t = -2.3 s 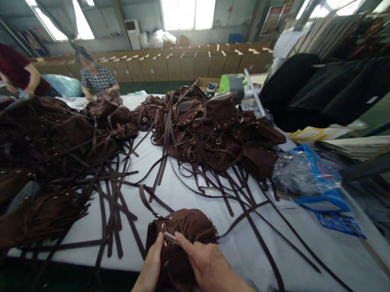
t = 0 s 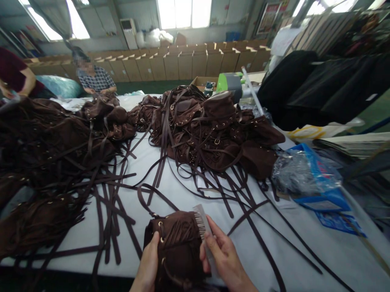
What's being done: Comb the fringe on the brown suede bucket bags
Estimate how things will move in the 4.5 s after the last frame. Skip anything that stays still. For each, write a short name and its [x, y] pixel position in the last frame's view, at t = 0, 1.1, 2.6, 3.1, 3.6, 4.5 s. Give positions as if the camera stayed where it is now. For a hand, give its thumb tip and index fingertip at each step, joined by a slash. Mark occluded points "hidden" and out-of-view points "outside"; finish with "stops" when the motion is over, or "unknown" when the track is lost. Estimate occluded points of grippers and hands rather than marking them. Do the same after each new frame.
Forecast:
brown suede fringed bucket bag: [177, 247] [184, 247] hidden [174, 248] [170, 245] [165, 253]
gray comb: [205, 234] [179, 242] [256, 211] [182, 242] [258, 215] [186, 236]
right hand: [206, 230]/[204, 215] [209, 259]/[189, 237] [267, 232]/[256, 212] [210, 262]/[188, 239] [268, 242]/[253, 218] [213, 240]/[197, 224]

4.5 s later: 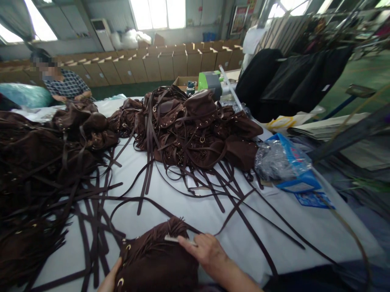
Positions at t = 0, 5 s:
brown suede fringed bucket bag: [158, 261] [155, 233]
gray comb: [177, 240] [189, 218]
left hand: [129, 256]/[135, 253] [124, 231]/[131, 226]
right hand: [204, 238]/[187, 225] [206, 225]/[192, 214]

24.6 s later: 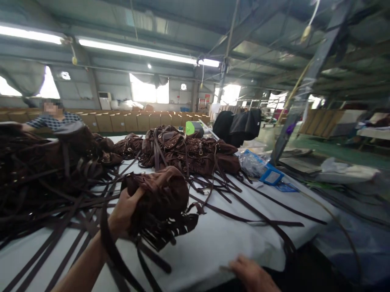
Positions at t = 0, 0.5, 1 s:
brown suede fringed bucket bag: [158, 203] [159, 226] [163, 209]
gray comb: [226, 268] [226, 252] [226, 237]
right hand: [230, 256]/[221, 259] [206, 280]/[207, 282] [235, 245]/[227, 234]

